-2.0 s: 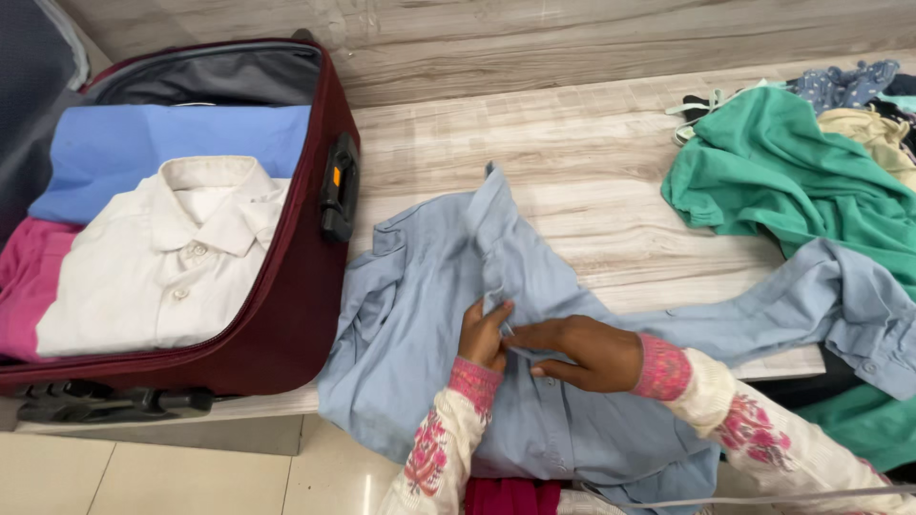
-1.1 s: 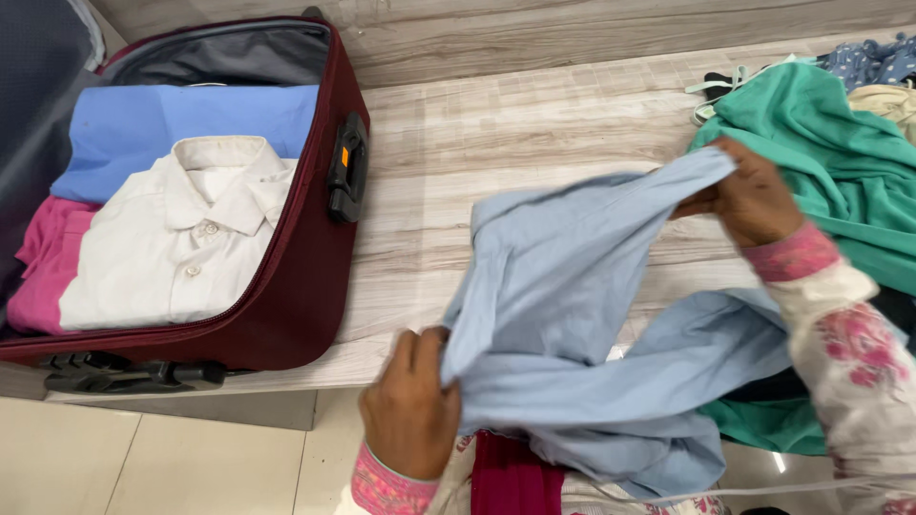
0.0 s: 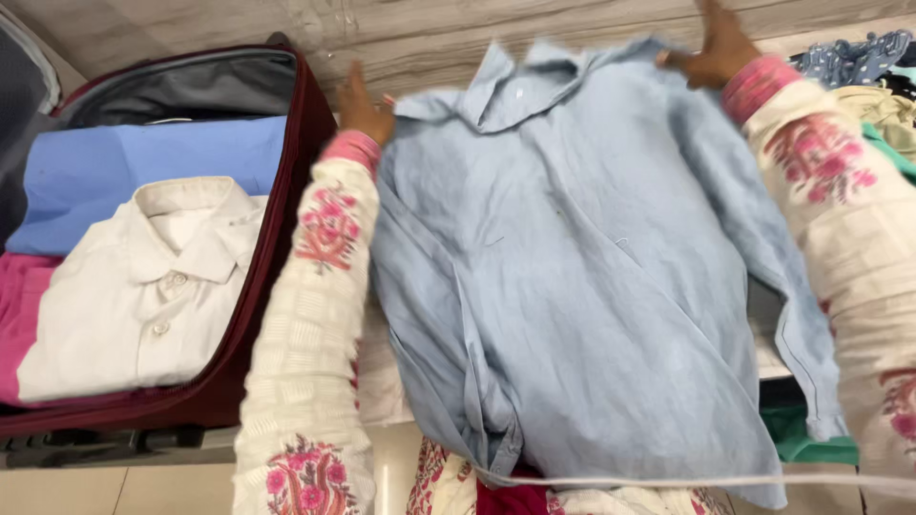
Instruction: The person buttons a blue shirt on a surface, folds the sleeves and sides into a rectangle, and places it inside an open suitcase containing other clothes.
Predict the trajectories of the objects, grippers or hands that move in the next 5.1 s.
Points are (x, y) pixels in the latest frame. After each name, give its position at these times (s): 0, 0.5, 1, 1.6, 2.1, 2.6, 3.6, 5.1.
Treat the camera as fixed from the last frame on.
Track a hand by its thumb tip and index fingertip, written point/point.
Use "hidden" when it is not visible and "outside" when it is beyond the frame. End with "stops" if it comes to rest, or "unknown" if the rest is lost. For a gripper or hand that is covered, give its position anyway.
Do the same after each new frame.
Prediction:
light blue button-up shirt: (572, 265) (575, 268) (565, 274) (546, 269) (559, 256) (557, 260) (562, 253) (563, 266)
left hand: (393, 87)/(355, 39) (494, 218)/(474, 180) (486, 203)/(476, 166) (494, 295)/(476, 242) (466, 257)/(454, 218) (418, 361)/(393, 330) (445, 373)/(425, 346) (428, 395)/(412, 376)
right hand: (669, 58)/outside (606, 200)/(613, 163) (594, 181)/(606, 150) (632, 263)/(631, 224) (629, 225)/(631, 185) (649, 260)/(652, 234) (661, 334)/(648, 307) (795, 386)/(850, 342)

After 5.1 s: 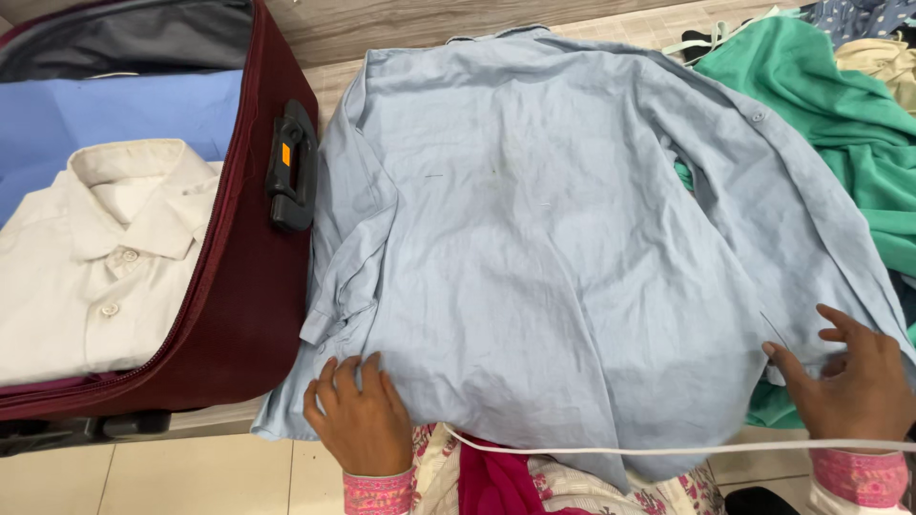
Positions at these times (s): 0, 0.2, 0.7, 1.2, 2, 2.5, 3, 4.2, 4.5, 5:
light blue button-up shirt: (530, 236) (534, 241) (535, 236) (531, 240) (532, 238) (530, 241) (532, 228) (532, 249) (536, 236) (490, 243)
left hand: (390, 369)/(374, 351) (468, 374)/(442, 325) (386, 361)/(378, 360) (440, 354)/(425, 332) (493, 329)/(469, 283) (660, 298)/(652, 227) (535, 147)/(570, 159) (543, 61)/(560, 60) outside (400, 98)/(374, 91)
right hand: (759, 355)/(817, 312) (714, 366)/(753, 311) (768, 347)/(780, 346) (749, 329)/(779, 309) (802, 326)/(832, 308) (892, 303)/(913, 313) (863, 74)/(827, 31) (727, 311)/(749, 308) (696, 342)/(734, 284) (556, 443)/(529, 380)

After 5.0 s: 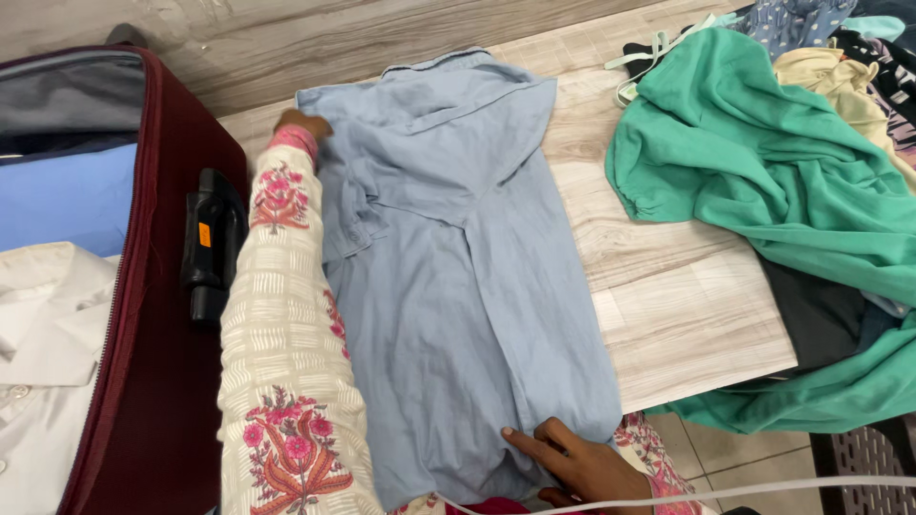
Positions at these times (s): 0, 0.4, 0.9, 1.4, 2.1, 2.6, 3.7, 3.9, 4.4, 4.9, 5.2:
left hand: (334, 129)/(306, 123) (467, 237)/(456, 215) (501, 174)/(498, 176) (468, 184)/(463, 177) (440, 219)/(424, 182) (429, 283)/(404, 240) (447, 186)/(444, 200) (441, 187)/(442, 197) (438, 187)/(438, 193) (465, 186)/(447, 199) (465, 188)/(443, 184)
right hand: (546, 493)/(509, 430) (566, 476)/(524, 442) (602, 495)/(607, 473) outside/(519, 502) (547, 276)/(533, 228) (570, 337)/(561, 275) (532, 32)/(542, 26) (517, 75)/(517, 49) (488, 204)/(484, 152) (495, 229)/(488, 179) (490, 249)/(475, 192)

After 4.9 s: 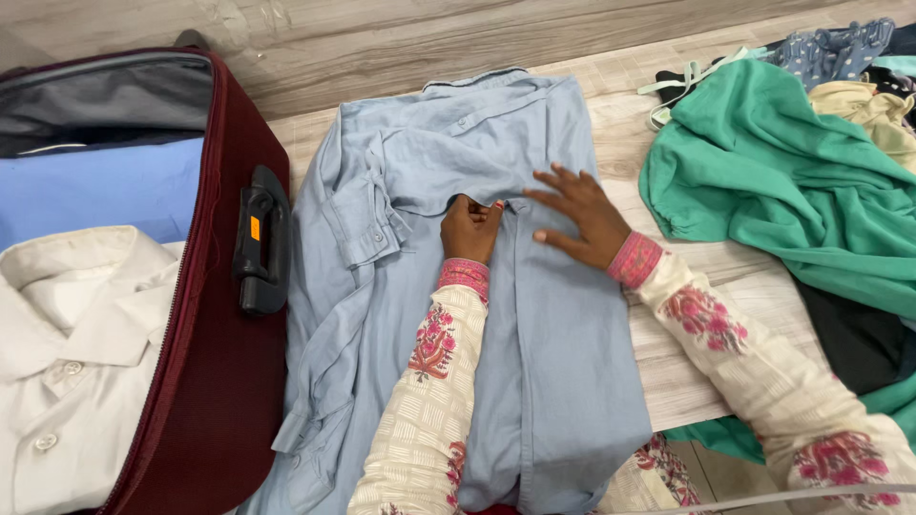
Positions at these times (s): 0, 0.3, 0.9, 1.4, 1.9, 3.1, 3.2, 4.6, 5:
light blue button-up shirt: (487, 286) (483, 285) (471, 271) (477, 255) (471, 261) (474, 262) (473, 265) (482, 275) (479, 284)
left hand: (501, 201)/(481, 213) (499, 202)/(477, 198) (550, 321)/(538, 265) (541, 218)/(522, 177) (537, 231)/(538, 219) (676, 451)/(686, 441) (651, 397)/(670, 377) (584, 387)/(560, 362) (602, 350)/(598, 289)
right hand: (532, 244)/(526, 195) (525, 263)/(512, 207) (552, 300)/(537, 242) (565, 184)/(563, 156) (548, 250)/(534, 199) (552, 245)/(539, 200) (551, 245)/(538, 201) (575, 209)/(575, 195) (576, 209)/(576, 195)

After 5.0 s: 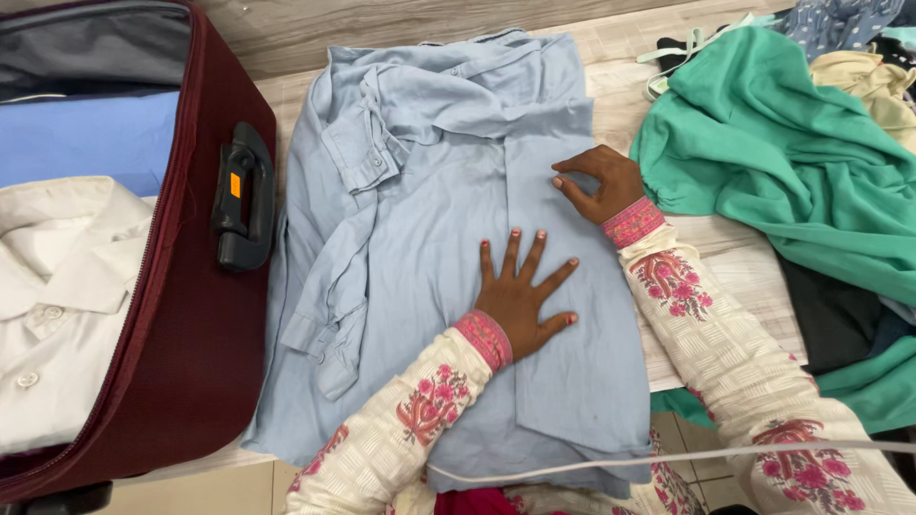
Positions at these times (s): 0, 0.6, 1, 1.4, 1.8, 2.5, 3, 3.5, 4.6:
light blue button-up shirt: (458, 250) (462, 248) (462, 248) (463, 252) (452, 252) (453, 252) (463, 253) (482, 256) (505, 259)
left hand: (574, 319)/(574, 260) (410, 180)/(356, 135) (297, 81)/(300, 86) (530, 7)/(503, 4) (561, 338)/(589, 298) (566, 421)/(585, 374) (542, 345)/(517, 281) (524, 348)/(498, 279) (437, 363)/(412, 315)
right hand: (558, 180)/(559, 165) (545, 191)/(549, 171) (543, 189)/(544, 153) (583, 145)/(575, 135) (590, 138)/(578, 135) (588, 162)/(592, 137) (538, 208)/(544, 151) (545, 203)/(552, 148) (564, 191)/(563, 140)

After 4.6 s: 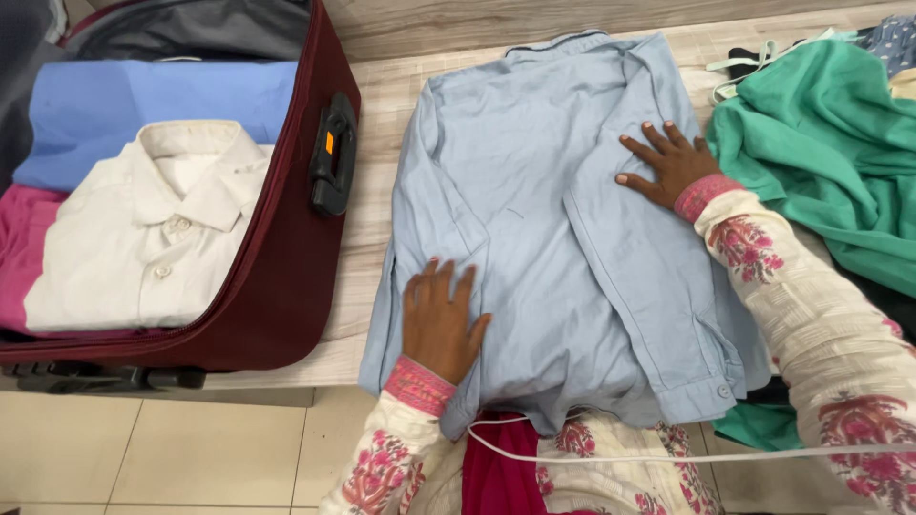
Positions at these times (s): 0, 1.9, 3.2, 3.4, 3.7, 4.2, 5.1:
light blue button-up shirt: (558, 236) (609, 237) (599, 225) (599, 227) (597, 234) (606, 227) (590, 220)
left hand: (487, 319)/(469, 271) (573, 420)/(587, 384) (576, 434)/(593, 418) (583, 437)/(598, 423) (582, 441)/(597, 429) (521, 389)/(536, 380) (470, 184)/(463, 165)
right hand: (620, 182)/(624, 135) (797, 26)/(810, 18) (542, 70)/(543, 47) (493, 122)/(485, 103) (478, 112)/(479, 84) (573, 104)/(564, 90) (556, 139)/(561, 99)

